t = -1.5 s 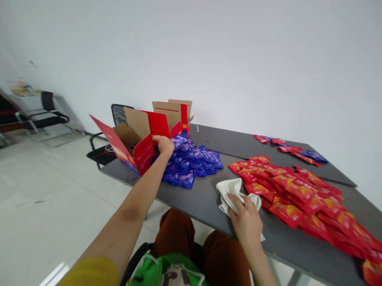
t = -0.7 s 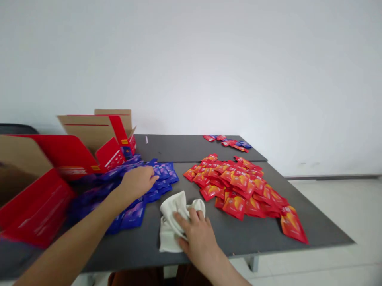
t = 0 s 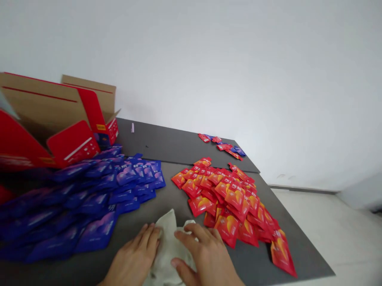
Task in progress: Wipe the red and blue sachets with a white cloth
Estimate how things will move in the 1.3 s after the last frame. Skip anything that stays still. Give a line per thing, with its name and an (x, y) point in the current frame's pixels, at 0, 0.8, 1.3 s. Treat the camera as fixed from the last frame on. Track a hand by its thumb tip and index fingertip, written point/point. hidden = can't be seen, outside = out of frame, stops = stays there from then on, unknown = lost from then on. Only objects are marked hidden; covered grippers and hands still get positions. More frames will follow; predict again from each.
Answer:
white cloth: (167, 250) (172, 247) (170, 236)
left hand: (150, 241)/(158, 230) (167, 275)/(166, 232) (154, 250)/(164, 233)
right hand: (173, 262)/(173, 234) (171, 278)/(162, 251) (164, 266)/(165, 242)

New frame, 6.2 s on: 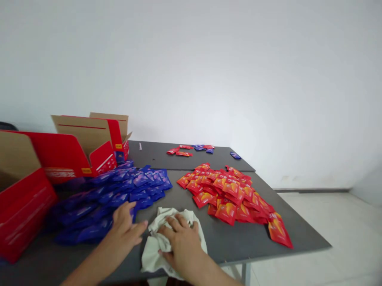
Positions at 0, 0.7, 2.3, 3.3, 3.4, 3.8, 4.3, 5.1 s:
white cloth: (173, 241) (184, 227) (170, 236) (170, 234) (167, 253) (191, 230) (184, 231) (156, 244)
red sachet: (183, 154) (183, 154) (153, 251) (149, 255) (150, 248) (153, 220) (156, 245) (139, 253)
right hand: (161, 252)/(158, 227) (186, 231)/(183, 220) (167, 230)/(174, 219) (169, 229)/(166, 220) (163, 247)/(159, 237) (189, 221)/(186, 217) (181, 225)/(179, 216) (155, 241)/(158, 236)

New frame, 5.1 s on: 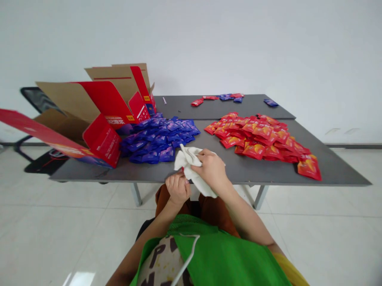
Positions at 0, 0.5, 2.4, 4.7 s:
white cloth: (194, 167) (225, 165) (211, 169) (221, 159)
red sachet: (182, 172) (196, 166) (191, 113) hidden
red sachet: (198, 102) (198, 102) (198, 102) (209, 95)
left hand: (185, 181)/(187, 180) (186, 181)/(189, 176) (180, 108)/(181, 113) (204, 96)/(202, 98)
right hand: (193, 165)/(195, 163) (210, 159)/(216, 161) (205, 167)/(200, 159) (219, 162)/(212, 154)

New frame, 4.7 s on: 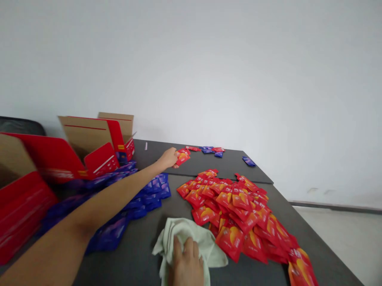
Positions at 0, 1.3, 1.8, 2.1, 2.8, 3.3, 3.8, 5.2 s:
white cloth: (186, 246) (146, 258) (148, 262) (154, 265) (173, 239) (160, 252) (159, 262) (175, 280)
red sachet: (182, 156) hidden (120, 282) outside (135, 257) (136, 284) hidden (147, 276)
right hand: (183, 253)/(176, 235) (134, 260)/(138, 245) (154, 246)/(153, 235) (157, 247)/(160, 238) (181, 227)/(179, 212) (156, 250)/(155, 244) (150, 258)/(147, 247) (181, 273)/(182, 267)

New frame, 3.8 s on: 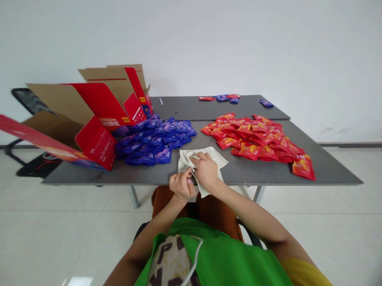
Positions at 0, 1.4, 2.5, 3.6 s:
white cloth: (202, 165) (218, 165) (214, 161) (210, 175)
red sachet: hidden (199, 166) (177, 168) (231, 120)
left hand: (189, 180)/(191, 169) (197, 177)/(197, 167) (168, 168)/(173, 166) (235, 122)/(237, 122)
right hand: (196, 163)/(191, 160) (222, 160)/(221, 161) (203, 159)/(203, 156) (199, 172)/(201, 168)

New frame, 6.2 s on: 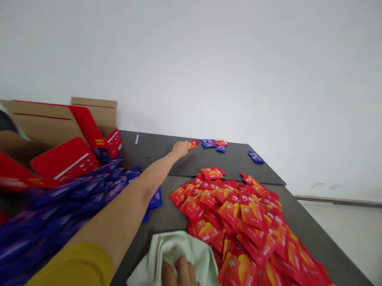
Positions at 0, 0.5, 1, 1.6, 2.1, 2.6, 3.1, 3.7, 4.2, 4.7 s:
white cloth: hidden outside outside outside outside (147, 284) (151, 265) outside outside outside
red sachet: (192, 145) (145, 231) outside outside outside outside outside (101, 277) outside hidden
left hand: (190, 146)/(188, 146) (141, 209)/(146, 211) outside outside outside outside outside outside/(88, 263) outside unknown

